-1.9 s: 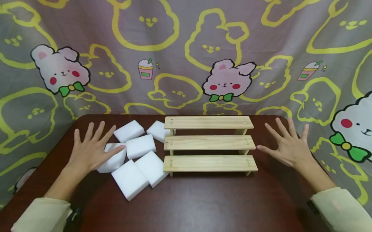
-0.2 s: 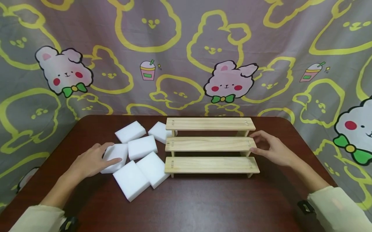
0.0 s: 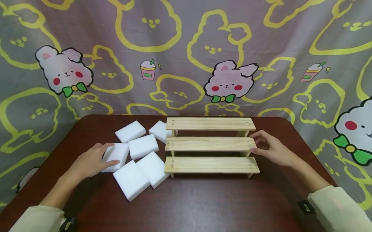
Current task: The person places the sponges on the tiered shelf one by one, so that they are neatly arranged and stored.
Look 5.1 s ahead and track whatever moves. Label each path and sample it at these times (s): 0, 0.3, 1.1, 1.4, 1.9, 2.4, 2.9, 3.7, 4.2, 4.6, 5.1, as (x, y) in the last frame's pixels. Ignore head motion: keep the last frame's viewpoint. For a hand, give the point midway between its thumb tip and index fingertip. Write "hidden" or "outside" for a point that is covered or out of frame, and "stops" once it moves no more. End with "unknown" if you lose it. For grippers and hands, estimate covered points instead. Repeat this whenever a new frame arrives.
white rectangular sponge: (116, 157) (115, 155) (114, 156) (112, 156) (108, 153) (112, 144) (125, 136) (137, 128) (145, 120) (155, 115) (160, 114)
left hand: (114, 155) (112, 154) (108, 158) (105, 158) (101, 155) (105, 148) (118, 141) (129, 131) (137, 121) (148, 117) (152, 116)

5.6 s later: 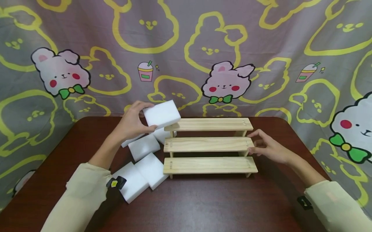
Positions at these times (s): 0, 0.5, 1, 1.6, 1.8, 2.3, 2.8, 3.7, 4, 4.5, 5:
white rectangular sponge: (162, 115) (169, 115) (178, 115) (193, 115) (198, 115) (210, 116) (222, 119) (228, 118) stops
left hand: (154, 117) (161, 116) (169, 116) (183, 117) (188, 117) (201, 118) (213, 119) (220, 118) stops

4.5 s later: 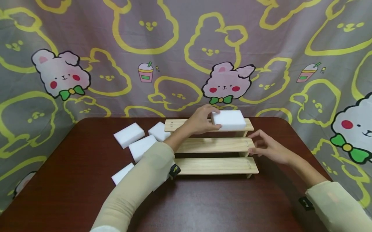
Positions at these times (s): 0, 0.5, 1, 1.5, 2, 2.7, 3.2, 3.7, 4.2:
left hand: (220, 120) (220, 120) (216, 119) (199, 116) (173, 120) (145, 137) (131, 159) (123, 164) (111, 159)

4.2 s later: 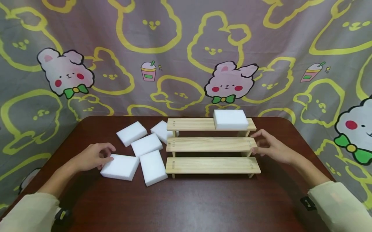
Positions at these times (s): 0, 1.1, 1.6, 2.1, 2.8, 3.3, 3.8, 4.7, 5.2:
white rectangular sponge: (120, 167) (120, 167) (117, 166) (121, 158) (127, 146) (129, 142) (135, 138) (145, 133) (151, 129)
left hand: (114, 157) (111, 167) (108, 164) (111, 159) (116, 150) (118, 146) (124, 141) (133, 135) (139, 132)

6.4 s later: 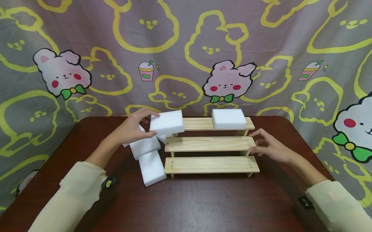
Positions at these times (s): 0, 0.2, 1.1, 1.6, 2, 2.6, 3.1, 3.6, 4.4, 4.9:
white rectangular sponge: (167, 122) (170, 121) (185, 118) (189, 118) (191, 119) stops
left hand: (157, 125) (161, 124) (176, 120) (180, 119) (182, 120) (185, 120) (184, 120) (185, 120) (175, 119) (154, 122)

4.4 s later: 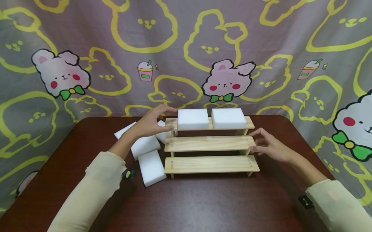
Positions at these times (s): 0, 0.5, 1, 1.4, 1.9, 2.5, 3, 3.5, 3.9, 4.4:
white rectangular sponge: (124, 131) (124, 131) (124, 131) (124, 131) (130, 135) (130, 136) (126, 136) (123, 136) (127, 135) (131, 141)
left hand: (175, 119) (153, 122) (135, 129) (130, 132) (128, 135) (126, 139) (122, 138) (116, 136) (119, 135) (121, 138)

